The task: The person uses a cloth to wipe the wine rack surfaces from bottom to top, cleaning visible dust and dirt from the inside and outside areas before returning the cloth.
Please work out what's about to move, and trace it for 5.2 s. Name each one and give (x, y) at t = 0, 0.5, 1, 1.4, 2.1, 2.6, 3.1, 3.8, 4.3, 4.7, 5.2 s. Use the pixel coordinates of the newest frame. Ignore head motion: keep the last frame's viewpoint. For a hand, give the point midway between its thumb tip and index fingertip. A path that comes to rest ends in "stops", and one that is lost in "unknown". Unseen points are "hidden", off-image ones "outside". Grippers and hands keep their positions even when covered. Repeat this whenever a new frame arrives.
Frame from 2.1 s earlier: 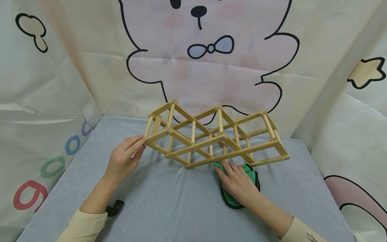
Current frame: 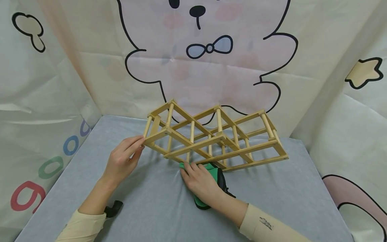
green cloth with black trim: (207, 184) (197, 179) (194, 177) (207, 174) (219, 177) (228, 182) (239, 180) (251, 178) (262, 185) (269, 189) (285, 185)
right hand: (187, 173) (176, 169) (174, 167) (188, 162) (201, 165) (209, 169) (223, 166) (238, 164) (248, 169) (255, 173) (272, 169)

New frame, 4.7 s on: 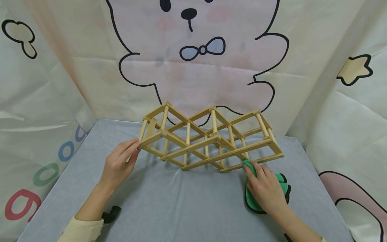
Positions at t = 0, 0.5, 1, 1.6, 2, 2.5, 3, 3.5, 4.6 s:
green cloth with black trim: (265, 188) (281, 184) (290, 178) (283, 171) (280, 168) (260, 174) (250, 177) (240, 172) (222, 167)
right hand: (251, 172) (268, 168) (280, 163) (276, 157) (272, 154) (248, 162) (237, 164) (228, 157) (209, 155)

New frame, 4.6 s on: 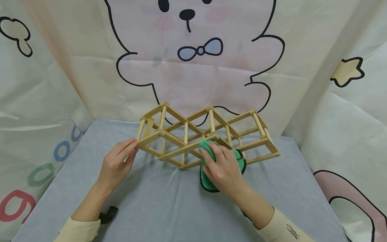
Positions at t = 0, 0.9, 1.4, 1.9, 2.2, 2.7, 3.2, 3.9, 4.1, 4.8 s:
green cloth with black trim: (220, 166) (196, 168) (183, 161) (193, 169) (203, 172) (219, 170) (230, 167) (238, 173) (242, 175) (261, 169)
right hand: (207, 154) (178, 155) (164, 149) (178, 154) (187, 156) (204, 155) (217, 151) (226, 158) (230, 160) (251, 152)

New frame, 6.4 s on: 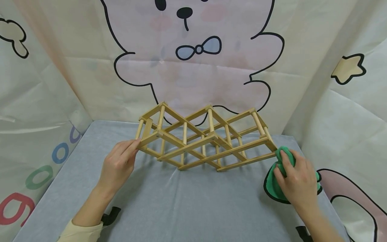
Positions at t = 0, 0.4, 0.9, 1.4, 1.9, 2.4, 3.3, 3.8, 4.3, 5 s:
green cloth with black trim: (290, 176) (309, 150) (295, 133) (286, 130) (286, 129) (291, 136) (293, 114) (266, 102) (243, 121) (246, 125)
right hand: (285, 159) (297, 135) (276, 125) (267, 126) (267, 125) (273, 130) (273, 105) (247, 93) (223, 116) (228, 125)

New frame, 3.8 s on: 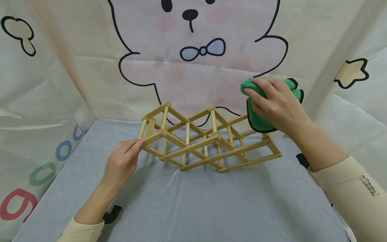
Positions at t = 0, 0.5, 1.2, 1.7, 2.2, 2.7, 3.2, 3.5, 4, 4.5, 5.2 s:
green cloth with black trim: (270, 104) (246, 123) (249, 126) (248, 127) (245, 121) (232, 105) (207, 106) (199, 117) (198, 121) (202, 122) (198, 116)
right hand: (251, 95) (226, 117) (231, 126) (229, 125) (225, 115) (211, 96) (187, 96) (178, 109) (177, 119) (184, 125) (177, 110)

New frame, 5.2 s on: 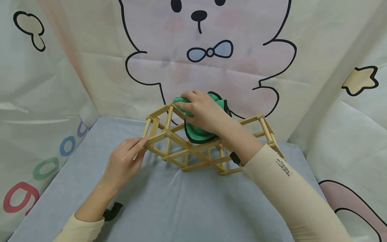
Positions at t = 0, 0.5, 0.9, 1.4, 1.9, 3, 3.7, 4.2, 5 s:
green cloth with black trim: (204, 117) (234, 100) (265, 103) (295, 123) (315, 147) (309, 171) (300, 193) (292, 198) (292, 183)
left hand: (149, 144) (160, 136) (167, 134) (170, 134) (169, 131) (161, 115) (162, 111) stops
right hand: (183, 110) (212, 88) (247, 88) (282, 109) (305, 132) (299, 155) (288, 178) (280, 184) (281, 170)

